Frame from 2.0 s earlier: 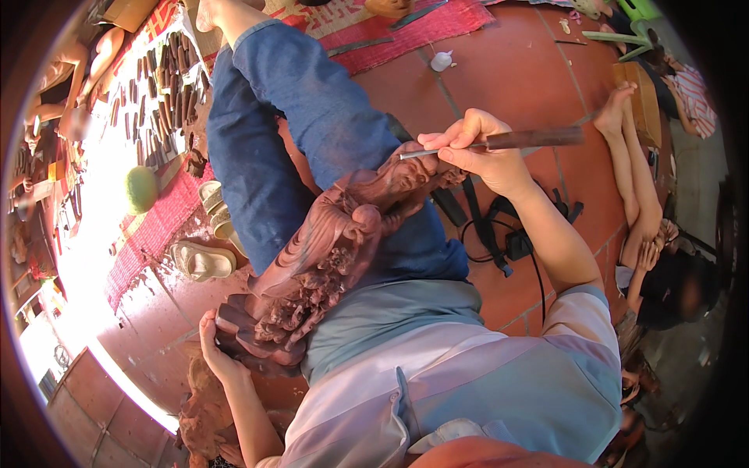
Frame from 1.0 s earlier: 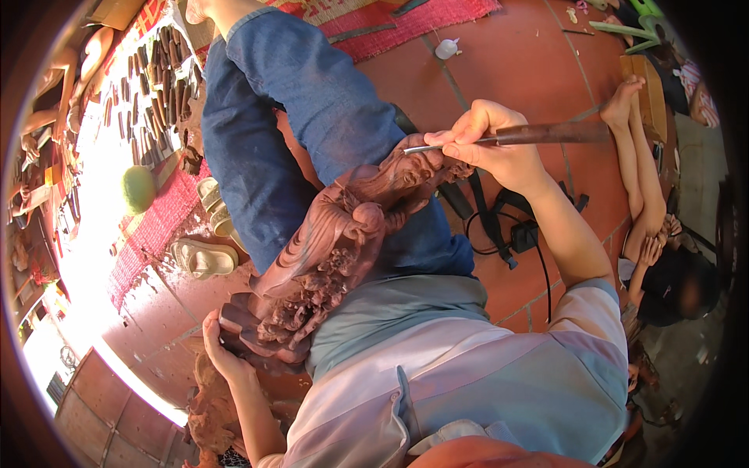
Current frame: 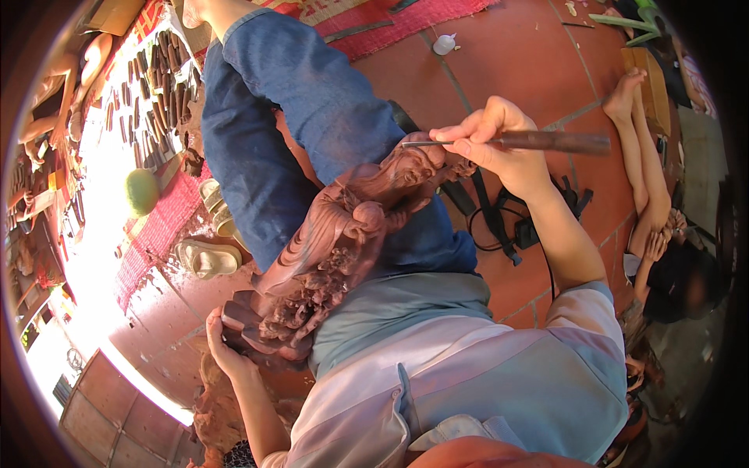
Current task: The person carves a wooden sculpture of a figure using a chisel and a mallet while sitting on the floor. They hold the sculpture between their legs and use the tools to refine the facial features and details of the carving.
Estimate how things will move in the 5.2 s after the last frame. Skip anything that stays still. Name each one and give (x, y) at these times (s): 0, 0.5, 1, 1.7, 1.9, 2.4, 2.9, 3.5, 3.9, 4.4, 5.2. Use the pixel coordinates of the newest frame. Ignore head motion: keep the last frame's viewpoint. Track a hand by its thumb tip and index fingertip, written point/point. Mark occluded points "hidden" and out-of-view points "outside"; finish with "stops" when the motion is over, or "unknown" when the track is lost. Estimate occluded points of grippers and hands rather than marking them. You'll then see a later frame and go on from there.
chisel with dark brown handle: (513, 140) (510, 139) (490, 116) (503, 112) (497, 112) (486, 105) (477, 102) (479, 104) (484, 103) (469, 99) (469, 97)
right hand: (463, 140)/(482, 138) (459, 147)/(481, 144) (441, 135)/(465, 127) (451, 134)/(472, 125) (449, 129)/(471, 127) (440, 129)/(462, 122) (436, 128)/(454, 121) (435, 132)/(455, 120) (438, 128)/(463, 123) (432, 132)/(447, 117) (442, 128)/(456, 116)

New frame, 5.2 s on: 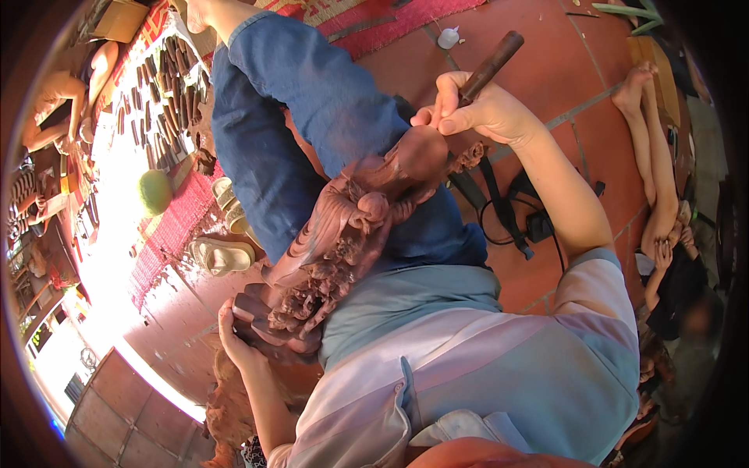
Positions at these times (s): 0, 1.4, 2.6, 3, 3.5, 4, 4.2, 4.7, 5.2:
chisel with dark brown handle: (472, 88) (490, 224) (476, 196) (482, 219) (475, 196) (486, 207) (492, 188) (501, 152) (512, 163)
right hand: (446, 119)/(460, 107) (460, 184)/(462, 186) (442, 171)/(434, 177) (449, 183)/(440, 194) (439, 170)/(432, 177) (451, 175)/(441, 186) (449, 168)/(439, 175) (448, 151)/(448, 155) (464, 158)/(463, 165)

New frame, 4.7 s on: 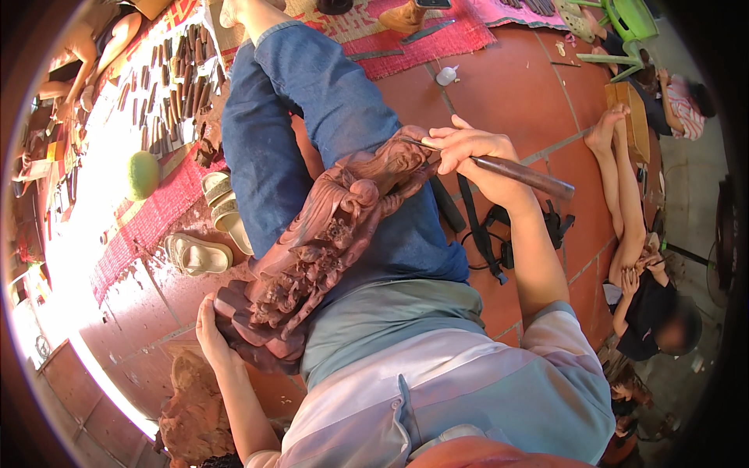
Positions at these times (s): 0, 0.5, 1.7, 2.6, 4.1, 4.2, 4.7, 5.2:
carved wooden figure sculpture: (323, 243) (324, 248) (307, 221) (311, 126) (255, 206) (267, 202) (276, 194) (271, 188)
chisel with dark brown handle: (491, 165) (501, 173) (489, 129) outside (402, 216) (386, 218) (357, 172) (348, 172)
left hand: (206, 300)/(215, 294) (206, 298)/(215, 291) (200, 280)/(210, 271) (267, 263)/(280, 253) (200, 80)/(223, 54) (215, 64)/(232, 50) (181, 100)/(221, 44) (160, 89)/(209, 59)
right hand: (446, 162)/(446, 166) (460, 167)/(459, 173) (468, 86)/(450, 108) unknown

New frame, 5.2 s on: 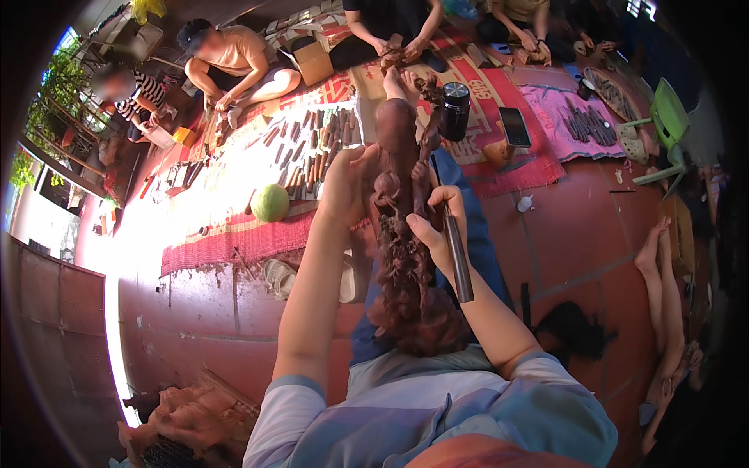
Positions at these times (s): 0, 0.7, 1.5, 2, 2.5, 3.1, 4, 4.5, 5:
carved wooden figure sculpture: (405, 232) (402, 234) (401, 239) (368, 243) (342, 238) (368, 237) (395, 229) (399, 215) (399, 215)
chisel with dark brown handle: (452, 234) (451, 242) (450, 253) (411, 260) (373, 236) (402, 227) (430, 218) (407, 269) (315, 215)
left hand: (361, 148)/(389, 146) (372, 128)/(397, 137) (374, 158)/(397, 151) (335, 179)/(352, 157) (308, 188)/(309, 179) (338, 203)/(332, 197) (394, 231)/(374, 208) (413, 282)/(427, 270) (316, 223)/(309, 211)
right hand: (410, 220)/(432, 205) (407, 229)/(430, 211) (405, 243)/(429, 222) (373, 242)/(390, 228) (339, 238)/(363, 219) (368, 210)/(387, 202) (399, 195)/(402, 196) (379, 241)/(371, 220) (490, 211)/(497, 190)

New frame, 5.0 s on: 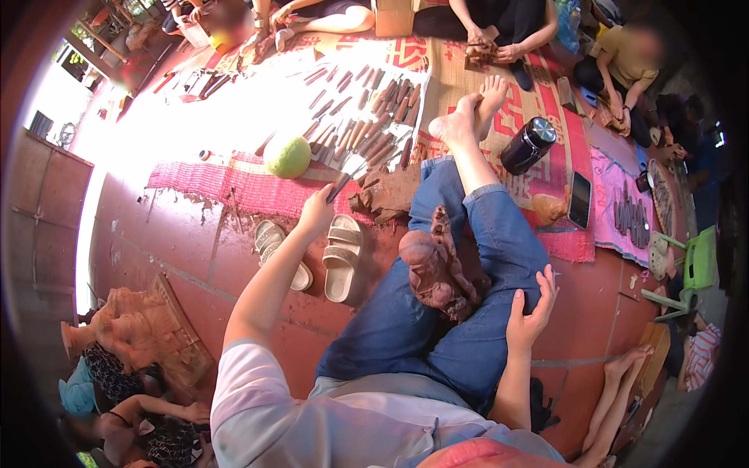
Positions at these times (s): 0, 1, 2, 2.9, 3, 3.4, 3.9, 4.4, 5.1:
left hand: (334, 201)/(331, 183) (353, 154)/(357, 150) (338, 172)/(338, 172) (342, 170)/(339, 170) (343, 168)/(341, 170) (340, 170)/(336, 169) (348, 172)/(348, 172) (353, 171)/(349, 170) (359, 183)/(359, 183)
right hand: (525, 290)/(543, 274) (529, 288)/(536, 278) (529, 287)/(533, 280) (528, 289)/(529, 283) stops

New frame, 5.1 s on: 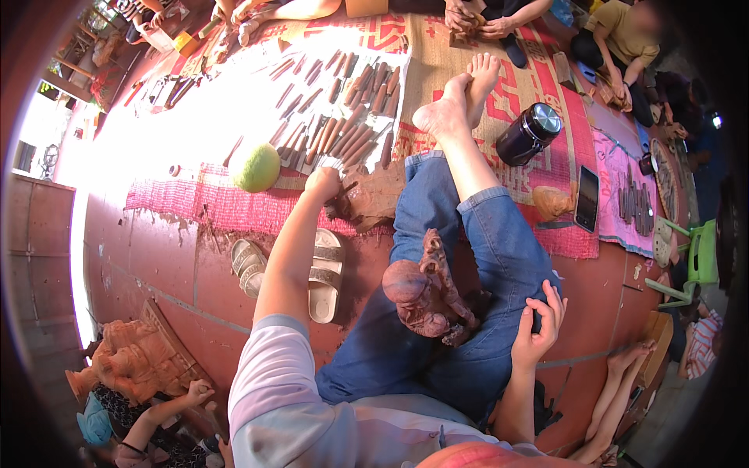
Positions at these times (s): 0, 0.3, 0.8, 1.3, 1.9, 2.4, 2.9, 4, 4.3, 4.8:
chisel with light brown handle: hidden hidden hidden hidden (316, 142) (316, 142) (315, 145) (388, 262) (502, 405) (480, 408)
left hand: (337, 183)/(336, 182) (324, 168)/(320, 166) (307, 179)/(311, 170) (305, 181)/(308, 169) (309, 178)/(307, 170) (312, 170)/(313, 169) (310, 171)/(311, 171) (349, 337)/(357, 339) (423, 401)/(432, 397) (410, 384)/(410, 380)

